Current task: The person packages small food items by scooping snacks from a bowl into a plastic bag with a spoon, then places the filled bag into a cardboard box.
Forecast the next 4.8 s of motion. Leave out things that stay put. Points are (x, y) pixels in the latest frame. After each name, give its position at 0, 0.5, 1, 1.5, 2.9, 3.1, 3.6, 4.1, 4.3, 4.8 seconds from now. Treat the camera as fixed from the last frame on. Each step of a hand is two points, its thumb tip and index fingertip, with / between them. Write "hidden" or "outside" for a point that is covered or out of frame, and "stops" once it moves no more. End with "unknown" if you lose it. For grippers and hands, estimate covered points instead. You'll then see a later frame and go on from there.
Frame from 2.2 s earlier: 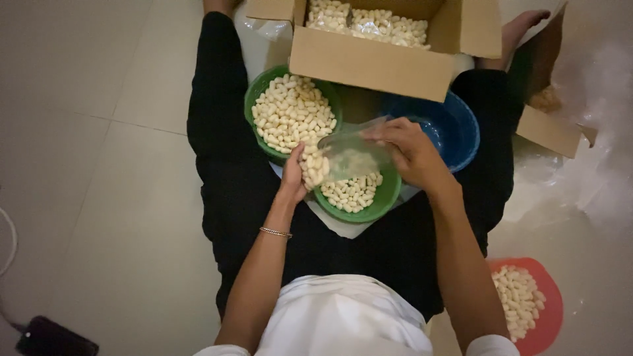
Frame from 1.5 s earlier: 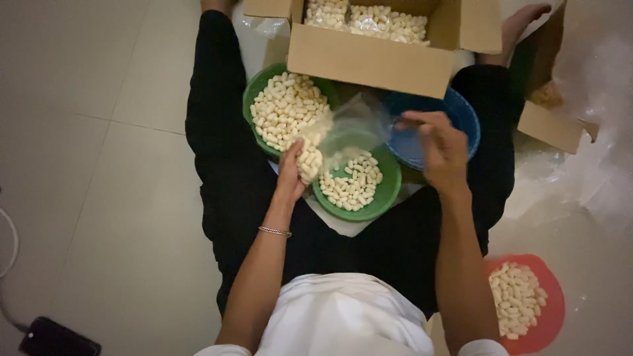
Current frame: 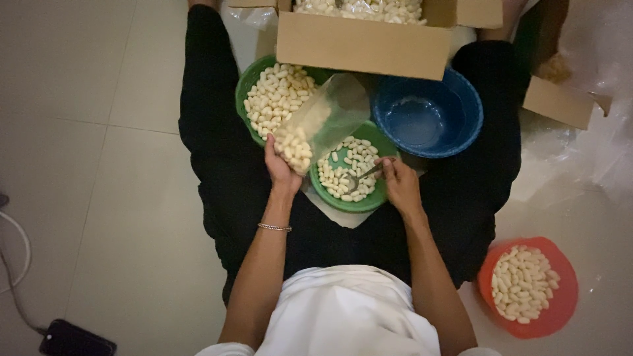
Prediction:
clear plastic bag of snacks: (316, 124) (315, 124) (318, 130) (323, 133) (332, 151) (332, 150) (332, 145) (284, 119) (290, 118) (299, 119)
metal spoon: (370, 173) (367, 172) (383, 164) (458, 98) (353, 148) (357, 145) (365, 131) (421, 112) (385, 133) (360, 157)
left hand: (267, 131)/(286, 125) (263, 124)/(285, 131) (265, 120)/(283, 138) (274, 136)/(297, 128) (293, 127)/(310, 137) (294, 125)/(309, 137) (290, 129)/(308, 133) (273, 134)/(289, 128) (266, 136)/(282, 124) (253, 138)/(269, 125)
right hand: (386, 161)/(376, 168) (387, 160)/(374, 163) (419, 152)/(404, 153) (538, 73)/(507, 80) (370, 150)/(363, 152) (379, 142)/(368, 145) (377, 137)/(365, 130) (477, 131)/(465, 121) (420, 140)/(411, 137) (382, 156)/(373, 152)

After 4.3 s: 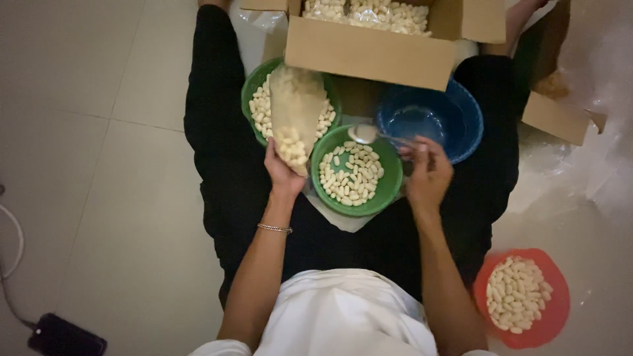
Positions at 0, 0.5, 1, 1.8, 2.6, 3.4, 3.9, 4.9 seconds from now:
clear plastic bag of snacks: (295, 121) (304, 123) (308, 123) (312, 124) stops
metal spoon: (390, 138) (363, 162) (360, 169) stops
left hand: (271, 137)/(287, 127) (258, 139)/(274, 127) (262, 136)/(279, 126) stops
right hand: (424, 146)/(415, 143) (385, 161)/(376, 158) (377, 164)/(367, 163) (382, 162)/(371, 164) (372, 167)/(363, 171) (381, 162)/(370, 165) stops

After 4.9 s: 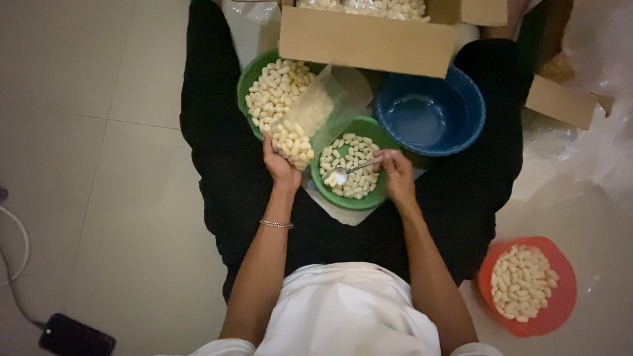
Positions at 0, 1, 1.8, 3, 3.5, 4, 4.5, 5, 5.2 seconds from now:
metal spoon: (359, 167) (362, 170) (461, 98) (394, 136) (368, 153) (361, 160) (360, 163) (389, 151) (424, 134)
left hand: (261, 128)/(280, 118) (263, 127)/(283, 118) (271, 134)/(293, 122) (266, 134)/(283, 123) (265, 134)/(281, 123) (264, 133)/(281, 123) (264, 134)/(281, 123) (267, 132)/(285, 122) (269, 131)/(287, 123)
right hand: (384, 154)/(373, 156) (382, 156)/(371, 163) (528, 86)/(499, 86) (440, 145)/(425, 140) (385, 155)/(377, 150) (380, 157)/(369, 155) (386, 157)/(375, 155) (425, 149)/(413, 144) (470, 132)/(456, 124)

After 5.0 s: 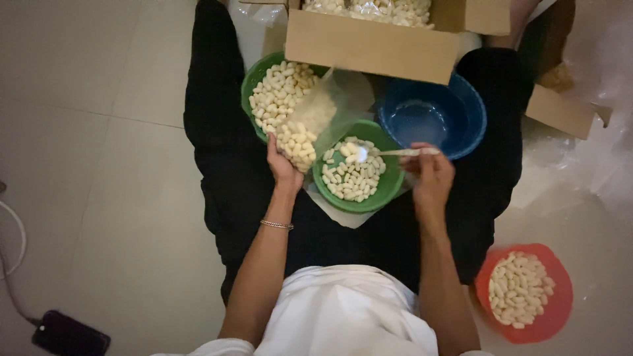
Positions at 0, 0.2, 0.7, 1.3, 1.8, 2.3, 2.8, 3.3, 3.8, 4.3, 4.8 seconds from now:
clear plastic bag of snacks: (316, 120) (322, 122) (321, 128) (325, 125) (330, 137) (332, 134) (333, 137) (334, 136) (333, 136) (331, 139) (326, 122)
metal spoon: (390, 152) (425, 136) (429, 92) (358, 103) (354, 124) (355, 122) (354, 127) (363, 130) (359, 121) (358, 127) (392, 88)
left hand: (268, 131)/(286, 122) (270, 130)/(289, 123) (272, 124)/(294, 127) (277, 124)/(303, 124) (292, 122)/(305, 136) (294, 129)/(314, 129) (297, 136)/(317, 129) (298, 137)/(316, 129) (305, 122)/(302, 144) (295, 117)/(299, 141) (284, 126)/(301, 125)
right hand: (425, 151)/(414, 146) (471, 135)/(457, 127) (483, 80)/(464, 78) (381, 99)/(368, 92) (377, 121)/(359, 115) (380, 123)/(362, 116) (370, 130)/(361, 127) (384, 127)/(374, 122) (380, 124)/(367, 114) (376, 129)/(365, 123) (432, 103)/(418, 93)

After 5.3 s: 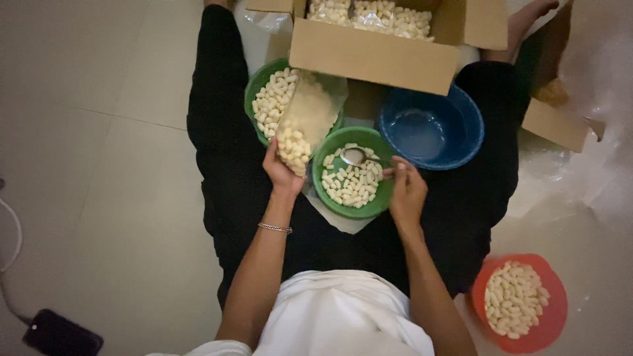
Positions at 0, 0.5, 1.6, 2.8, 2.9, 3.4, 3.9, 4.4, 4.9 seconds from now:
clear plastic bag of snacks: (307, 123) (309, 124) (326, 128) (328, 136) (326, 130) (308, 85) (319, 76) (319, 99) (317, 119)
metal spoon: (376, 163) (360, 163) (377, 169) (387, 104) (415, 97) (400, 164) (383, 175) (381, 176) (372, 161)
left hand: (273, 137)/(285, 126) (272, 138)/(284, 128) (286, 141)/(300, 128) (287, 126)/(296, 140) (283, 126)/(295, 138) (316, 144)/(294, 109) (311, 130)/(297, 103) (270, 121)/(291, 115) (268, 122)/(291, 124)
right hand: (404, 166)/(393, 158) (377, 162)/(367, 158) (408, 170)/(396, 163) (435, 105)/(413, 101) (475, 107)/(452, 97) (444, 177)/(433, 168) (412, 181)/(401, 175) (408, 180)/(396, 174) (391, 167)/(381, 161)

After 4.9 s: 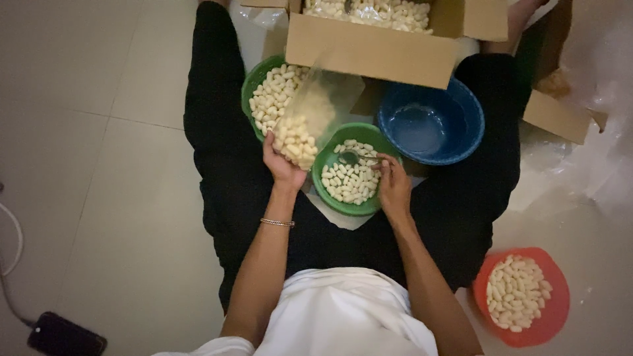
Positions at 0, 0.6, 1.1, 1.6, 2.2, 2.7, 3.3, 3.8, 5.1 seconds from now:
clear plastic bag of snacks: (312, 116) (315, 118) (314, 118) (321, 120) (324, 126) (330, 128) (306, 99) (338, 67) (313, 118)
metal spoon: (368, 157) (362, 170) (364, 171) (446, 118) (389, 102) (378, 115) (477, 110) (368, 180) (374, 166)
left hand: (263, 120)/(286, 121) (264, 123)/(288, 120) (267, 131)/(286, 119) (273, 133)/(294, 118) (278, 117)/(294, 135) (277, 127)/(301, 128) (285, 133)/(294, 112) (325, 128)/(295, 95) (270, 132)/(290, 118)
right hand: (387, 163)/(377, 157) (383, 166)/(370, 169) (393, 168)/(381, 166) (503, 116)/(478, 110) (441, 95)/(421, 98) (418, 107)/(400, 105) (518, 153)/(514, 134) (384, 184)/(380, 181) (394, 170)/(389, 164)

